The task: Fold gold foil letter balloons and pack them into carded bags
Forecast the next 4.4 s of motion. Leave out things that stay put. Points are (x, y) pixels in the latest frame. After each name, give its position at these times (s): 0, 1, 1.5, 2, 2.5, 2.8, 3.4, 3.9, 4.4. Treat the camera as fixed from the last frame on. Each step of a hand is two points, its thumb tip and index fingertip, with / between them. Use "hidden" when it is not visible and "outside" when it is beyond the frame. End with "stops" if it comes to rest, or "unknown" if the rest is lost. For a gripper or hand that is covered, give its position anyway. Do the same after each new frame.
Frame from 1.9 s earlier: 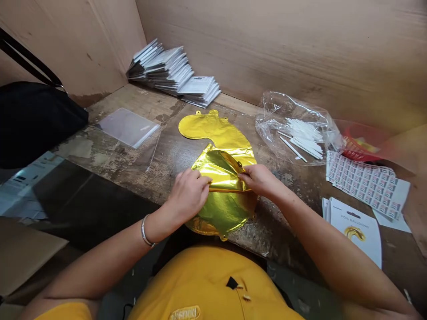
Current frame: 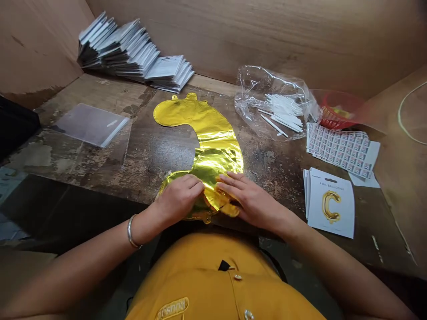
gold foil letter balloon: (215, 185) (214, 167) (214, 174) (220, 190) (221, 186) (220, 180) (220, 181) (335, 178) outside
white card printed with a gold C: (332, 204) (332, 204) (332, 204) (332, 204) (332, 204) (332, 204) (332, 204) (332, 204) (342, 206)
left hand: (204, 189)/(202, 192) (191, 171)/(195, 170) (210, 190)/(211, 192) (202, 192)/(215, 186) (207, 193)/(210, 193) (205, 183)/(203, 179) (207, 191)/(217, 182) (250, 161)/(261, 154) (331, 196)/(323, 197)
right hand: (225, 203)/(214, 187) (226, 174)/(228, 171) (224, 188)/(216, 176) (238, 199)/(227, 192) (237, 196)/(231, 193) (235, 185)/(238, 193) (229, 196)/(223, 179) (356, 204)/(343, 196) outside

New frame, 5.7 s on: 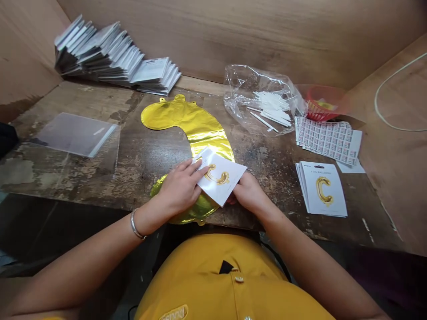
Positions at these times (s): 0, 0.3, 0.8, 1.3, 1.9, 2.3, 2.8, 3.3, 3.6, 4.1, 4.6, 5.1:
white card printed with a gold C: (219, 175) (218, 176) (225, 176) (206, 182) (230, 167) (235, 167) (231, 170) (278, 166) (250, 183) (263, 179) (255, 186) (241, 195)
clear plastic sleeve bag: (75, 135) (75, 135) (75, 135) (75, 135) (75, 135) (83, 133) (80, 132) (184, 170) (190, 168) (189, 170) stops
left hand: (201, 183)/(208, 167) (206, 182)/(208, 169) (219, 174)/(219, 169) (204, 177)/(208, 171) (164, 165)/(165, 158) (87, 139)/(86, 142) (60, 118)/(65, 124) (209, 170)/(206, 176) (213, 170)/(211, 172) (216, 177)/(213, 176) (213, 170)/(212, 172) (213, 183)/(217, 165)
right hand: (226, 182)/(222, 181) (238, 179)/(237, 176) (243, 180)/(254, 157) (230, 191)/(218, 176) (234, 170)/(236, 167) (238, 168)/(236, 166) (237, 171)/(232, 169) (283, 172)/(277, 166) (263, 187)/(257, 183) (273, 183)/(267, 177) (265, 189)/(258, 184) (253, 197)/(247, 197)

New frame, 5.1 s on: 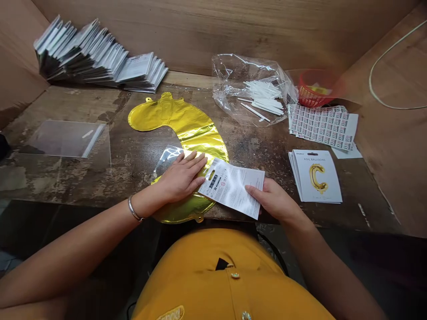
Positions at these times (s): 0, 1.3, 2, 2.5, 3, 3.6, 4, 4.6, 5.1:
white card printed with a gold C: (232, 188) (251, 177) (244, 179) (232, 187) (226, 193) (225, 195) (230, 196) (255, 179) (228, 199)
clear plastic sleeve bag: (175, 166) (172, 170) (173, 171) (173, 172) (171, 174) (170, 174) (170, 176) (171, 179) (173, 178)
left hand: (204, 177)/(207, 159) (200, 176)/(204, 161) (199, 173)/(203, 158) (199, 179)/(201, 164) (201, 187)/(204, 165) (200, 189)/(207, 169) (200, 183)/(201, 172) (197, 174)/(198, 175) (201, 177)/(202, 176)
right hand: (243, 189)/(239, 189) (259, 176)/(255, 170) (250, 185)/(248, 178) (240, 191)/(237, 188) (235, 195)/(234, 196) (233, 191)/(228, 188) (237, 191)/(234, 190) (260, 181)/(256, 173) (234, 200)/(231, 199)

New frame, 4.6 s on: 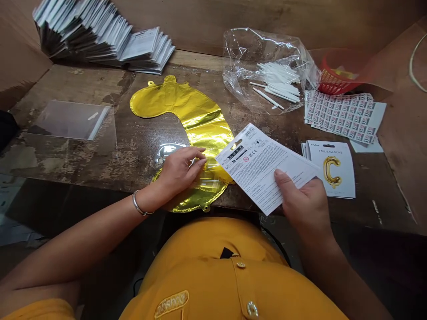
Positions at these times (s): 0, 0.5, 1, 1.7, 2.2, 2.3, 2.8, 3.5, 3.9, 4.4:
white card printed with a gold C: (266, 168) (235, 188) (231, 190) (234, 195) (232, 191) (232, 190) (231, 190) (232, 183) (229, 180) (223, 179)
clear plastic sleeve bag: (177, 164) (179, 163) (177, 159) (179, 163) (176, 162) (175, 163) (172, 164) (175, 163) (178, 152) (174, 157)
left hand: (204, 161)/(205, 162) (208, 164)/(209, 164) (204, 174)/(210, 158) (209, 180)/(218, 166) (209, 185)/(214, 161) (208, 185)/(213, 159) (205, 187)/(212, 161) (212, 186)/(207, 156) (198, 185)/(202, 162) (198, 190)/(201, 172)
right hand: (272, 170)/(266, 162) (242, 189)/(238, 188) (239, 192)/(239, 195) (245, 187)/(243, 174) (243, 183)/(240, 169) (242, 183)/(239, 170) (240, 181)/(235, 169) (242, 172)/(239, 165) (242, 171)/(239, 165) (236, 171)/(234, 162)

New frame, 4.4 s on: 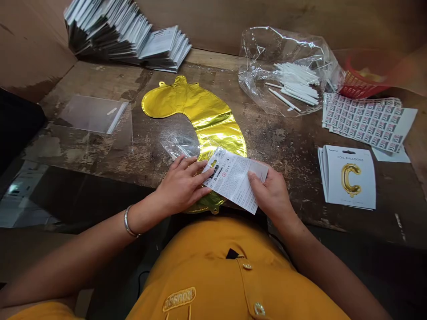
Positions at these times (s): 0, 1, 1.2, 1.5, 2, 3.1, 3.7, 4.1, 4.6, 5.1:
white card printed with a gold C: (234, 180) (237, 170) (234, 172) (228, 163) (221, 151) (223, 137) (213, 137) (230, 144) (221, 143) (220, 137)
clear plastic sleeve bag: (187, 155) (224, 153) (221, 156) (217, 136) (217, 138) (223, 139) (213, 142) (229, 148) (223, 147) (221, 141)
left hand: (208, 189)/(212, 171) (221, 173)/(214, 162) (234, 184)/(232, 172) (226, 169)/(217, 157) unknown
right hand: (249, 172)/(246, 163) (257, 169)/(255, 165) (255, 167)/(249, 165) (256, 169)/(246, 172) (245, 168)/(243, 179) (233, 168)/(230, 172) (235, 152)/(239, 142) (242, 155)/(245, 152) unknown

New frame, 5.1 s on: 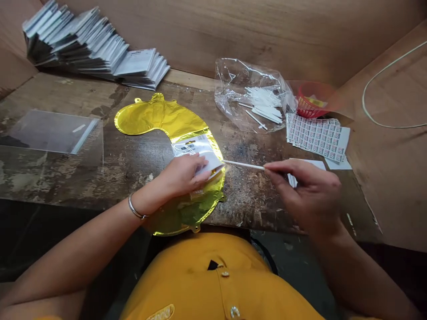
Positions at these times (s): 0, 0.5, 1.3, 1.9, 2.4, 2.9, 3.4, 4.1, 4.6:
white card printed with a gold C: (198, 156) (207, 164) (193, 158) (198, 160) (194, 156) (194, 158) (196, 165) (196, 163) (203, 161)
clear plastic sleeve bag: (199, 159) (208, 168) (195, 163) (199, 164) (195, 160) (195, 163) (198, 170) (197, 166) (204, 165)
white plastic straw: (246, 165) (236, 173) (248, 172) (249, 173) (241, 168) (232, 168) (223, 175) hidden hidden
left hand: (211, 173)/(206, 176) (210, 171)/(205, 165) (211, 167)/(210, 152) (214, 176)/(212, 149) (211, 166)/(210, 149) (211, 170)/(211, 149) (212, 173)/(205, 145) (208, 173)/(210, 149) (189, 198)/(198, 191)
right hand: (265, 174)/(262, 173) (241, 184)/(242, 192) (267, 186)/(265, 189) (265, 182)/(264, 186) (260, 176)/(258, 182) (245, 174)/(245, 180) (224, 176)/(225, 174) (225, 173)/(225, 175) (214, 193)/(210, 194)

